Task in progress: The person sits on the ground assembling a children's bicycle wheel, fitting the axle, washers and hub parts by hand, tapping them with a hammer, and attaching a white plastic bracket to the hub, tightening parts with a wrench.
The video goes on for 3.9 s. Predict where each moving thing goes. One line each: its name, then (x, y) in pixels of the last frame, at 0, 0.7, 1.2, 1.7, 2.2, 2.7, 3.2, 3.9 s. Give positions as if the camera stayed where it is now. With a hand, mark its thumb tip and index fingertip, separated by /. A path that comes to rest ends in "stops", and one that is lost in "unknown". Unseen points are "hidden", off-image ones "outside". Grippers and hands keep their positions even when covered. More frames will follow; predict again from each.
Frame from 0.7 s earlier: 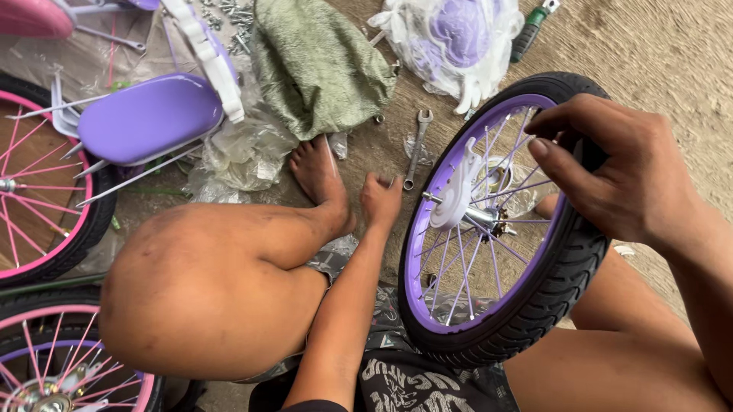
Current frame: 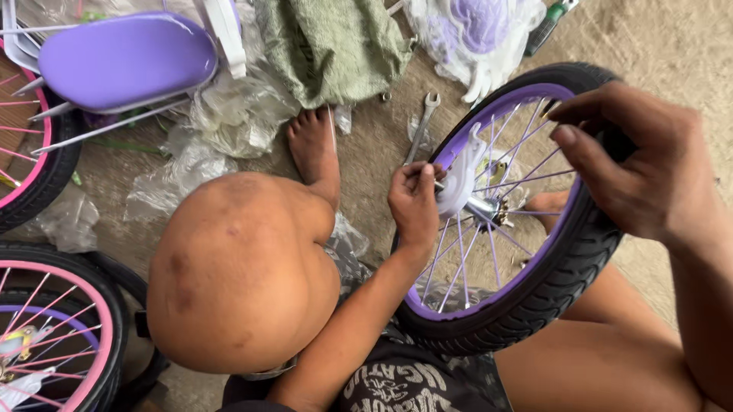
small metal axle nut: (403, 171) (428, 180) stops
left hand: (429, 169)/(427, 167) (423, 179)/(421, 169) (428, 180)/(424, 174) (432, 181)/(426, 179) (432, 183)/(433, 172) (420, 186)/(411, 173) (408, 181)/(385, 172) (410, 164)/(411, 176)

